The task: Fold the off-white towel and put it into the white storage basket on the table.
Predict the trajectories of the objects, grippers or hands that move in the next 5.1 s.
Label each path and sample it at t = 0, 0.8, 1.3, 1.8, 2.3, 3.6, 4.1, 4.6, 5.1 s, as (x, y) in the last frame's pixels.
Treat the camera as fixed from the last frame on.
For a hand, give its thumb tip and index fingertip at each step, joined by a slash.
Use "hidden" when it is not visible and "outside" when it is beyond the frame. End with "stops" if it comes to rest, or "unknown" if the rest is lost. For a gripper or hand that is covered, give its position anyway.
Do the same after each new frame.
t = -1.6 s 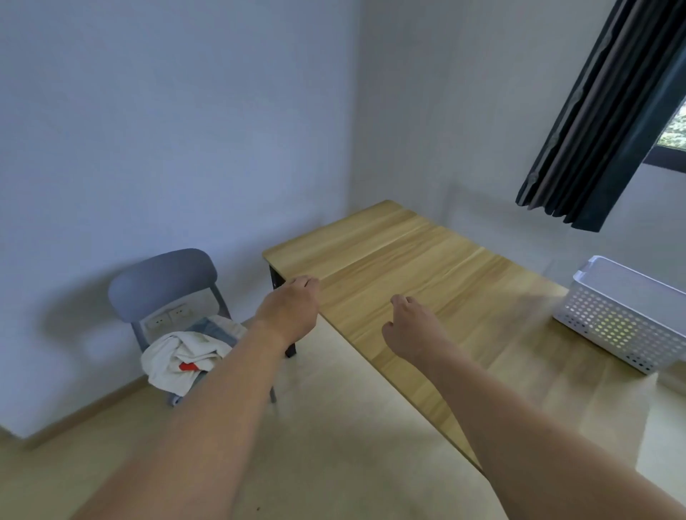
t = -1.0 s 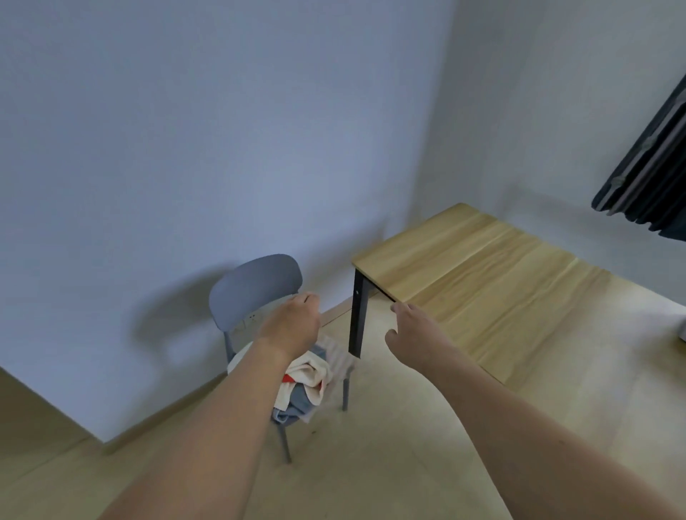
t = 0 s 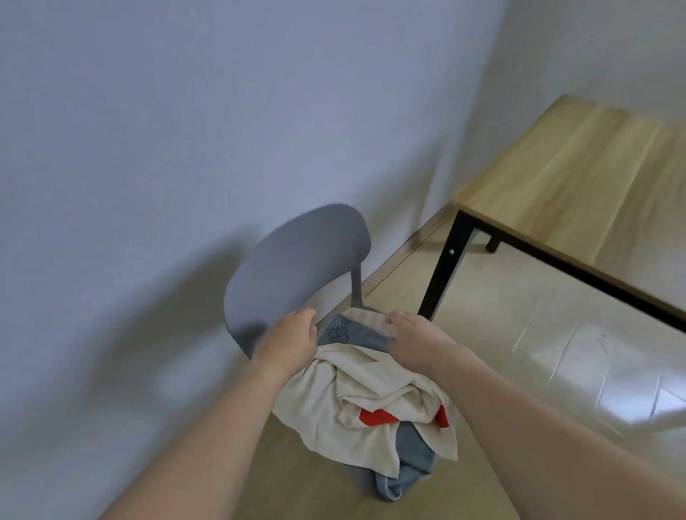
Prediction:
off-white towel: (359, 405) (347, 430) (356, 436) outside (366, 511) outside outside outside outside
left hand: (311, 323)/(311, 317) (319, 369)/(310, 369) (299, 358)/(309, 365) (386, 494)/(398, 499) (325, 476)/(325, 483) (359, 505)/(369, 514) (383, 508)/outside outside (383, 430)/(386, 412)
right hand: (391, 334)/(385, 315) (394, 368)/(394, 362) (447, 395)/(445, 376) (384, 493)/(385, 484) (463, 487)/(458, 481) outside outside outside outside

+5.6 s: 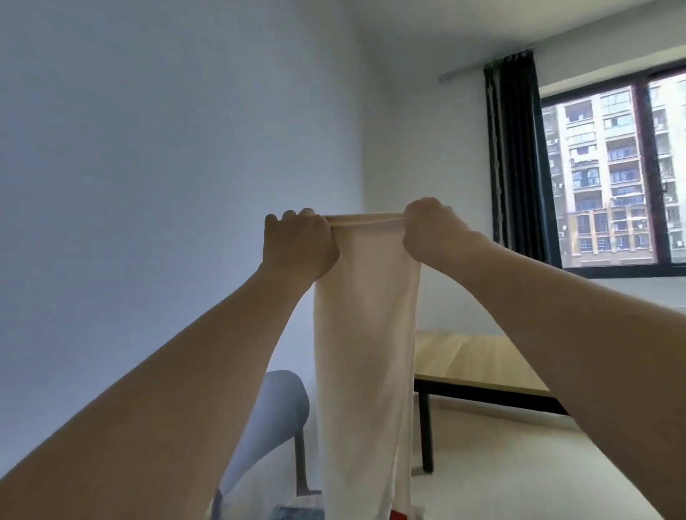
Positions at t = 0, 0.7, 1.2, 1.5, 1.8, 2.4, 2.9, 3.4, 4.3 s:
off-white towel: (367, 370) (377, 320) (325, 323) (327, 272) (326, 344) outside outside outside (344, 510)
left hand: (310, 233)/(312, 245) (318, 177)/(315, 173) (289, 216)/(294, 213) (280, 164)/(284, 166) (275, 257)/(278, 255) outside (299, 478)/(303, 481) (303, 506)/(310, 501) (303, 403)/(318, 410)
right hand: (424, 228)/(417, 239) (430, 180)/(419, 185) (379, 214)/(371, 206) (373, 171)/(368, 165) (377, 251)/(373, 251) outside (358, 483)/(357, 484) (342, 506)/(342, 503) (362, 412)/(359, 407)

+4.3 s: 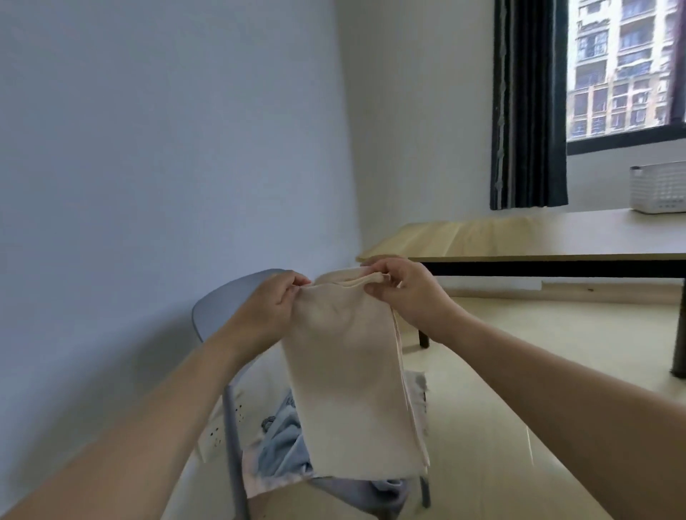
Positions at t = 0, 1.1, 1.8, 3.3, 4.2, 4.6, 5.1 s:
off-white towel: (354, 381) (372, 389) (339, 412) (346, 375) (350, 426) (351, 431) (343, 343)
left hand: (295, 285)/(313, 290) (335, 255)/(340, 255) (331, 262)/(306, 274) (304, 385)/(302, 386) (324, 400)/(320, 399) (327, 411)/(323, 405) (318, 349)/(311, 340)
right hand: (365, 286)/(360, 280) (417, 260)/(390, 242) (421, 298)/(434, 302) (387, 362)/(389, 357) (369, 392)/(372, 394) (368, 403)/(363, 397) (372, 342)/(372, 331)

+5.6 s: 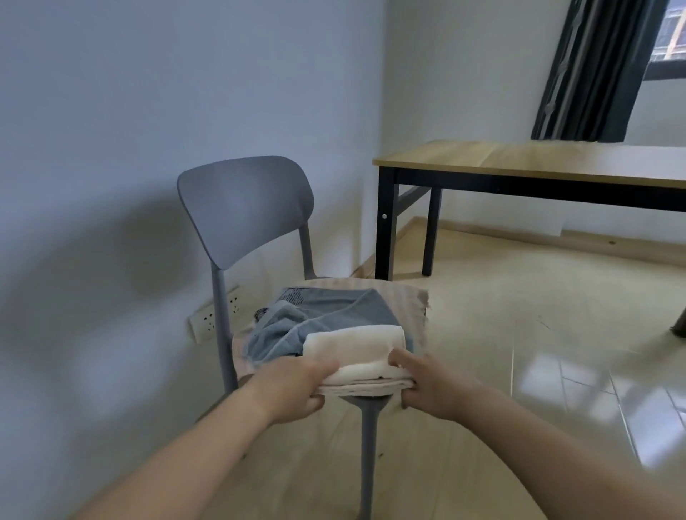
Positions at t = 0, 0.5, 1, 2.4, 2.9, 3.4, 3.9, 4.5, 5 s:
off-white towel: (359, 359) (356, 348) (355, 348) (400, 293) (520, 17) outside outside outside outside
left hand: (324, 390)/(330, 381) (328, 330)/(323, 330) (320, 326)/(318, 335) (370, 262)/(373, 282) (459, 15)/(463, 11) outside outside outside outside
right hand: (400, 393)/(394, 375) (378, 327)/(384, 330) (383, 321)/(385, 331) (430, 277)/(426, 290) (546, 37)/(542, 62) outside outside outside outside

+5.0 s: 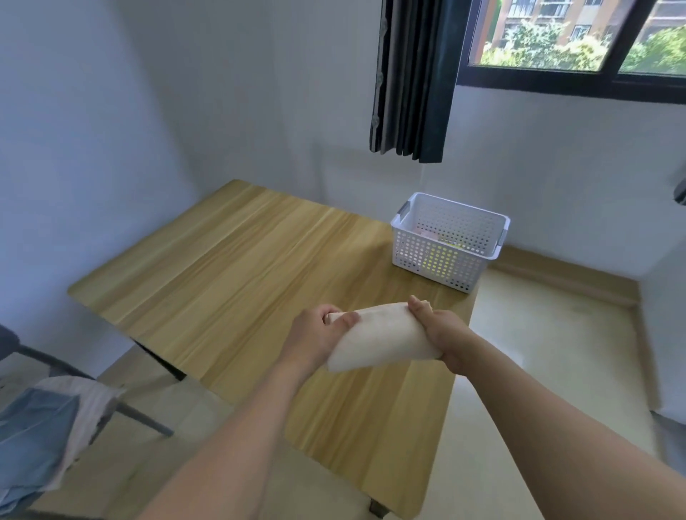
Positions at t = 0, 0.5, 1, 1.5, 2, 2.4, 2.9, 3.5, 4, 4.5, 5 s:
off-white towel: (382, 336) (475, 265) (480, 193) (477, 217) (479, 246) (473, 263) (476, 252) stops
left hand: (355, 311)/(349, 320) (446, 262)/(440, 264) (460, 200)/(451, 199) (453, 231)/(455, 233) (458, 250)/(454, 257) (456, 264)/(453, 271) (455, 250)/(450, 255) (431, 219)/(420, 214) (394, 244)/(382, 235) (283, 290)/(280, 277) (140, 332)/(148, 309)
right hand: (407, 294)/(408, 314) (479, 225)/(472, 253) (469, 166)/(468, 174) (471, 200)/(456, 204) (473, 227)/(463, 232) (469, 248)/(464, 251) (471, 230)/(462, 233) (467, 215)/(455, 210) (445, 241)/(434, 229) (364, 293)/(360, 269) (219, 335)/(229, 303)

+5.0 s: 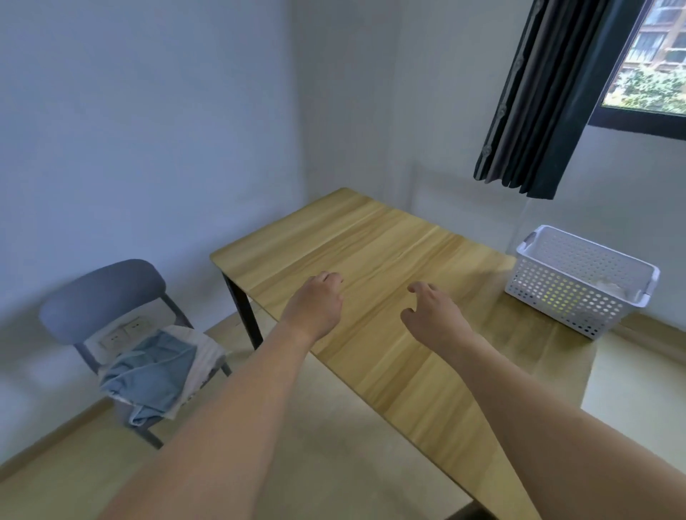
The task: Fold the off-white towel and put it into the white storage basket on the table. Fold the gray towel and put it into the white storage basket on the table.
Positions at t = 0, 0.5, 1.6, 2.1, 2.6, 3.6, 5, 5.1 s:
gray towel: (150, 375) (150, 375) (150, 375) (150, 375) (153, 379) (87, 386) outside outside
left hand: (338, 291)/(339, 275) (208, 285)/(217, 273) (71, 280)/(83, 277) (139, 330)/(145, 327) (149, 339)/(148, 342) (115, 340)/(111, 347) outside outside
right hand: (407, 308)/(410, 284) (271, 311)/(281, 288) (111, 287)/(128, 278) (162, 333)/(172, 326) (171, 343)/(177, 338) (135, 334)/(130, 334) outside outside

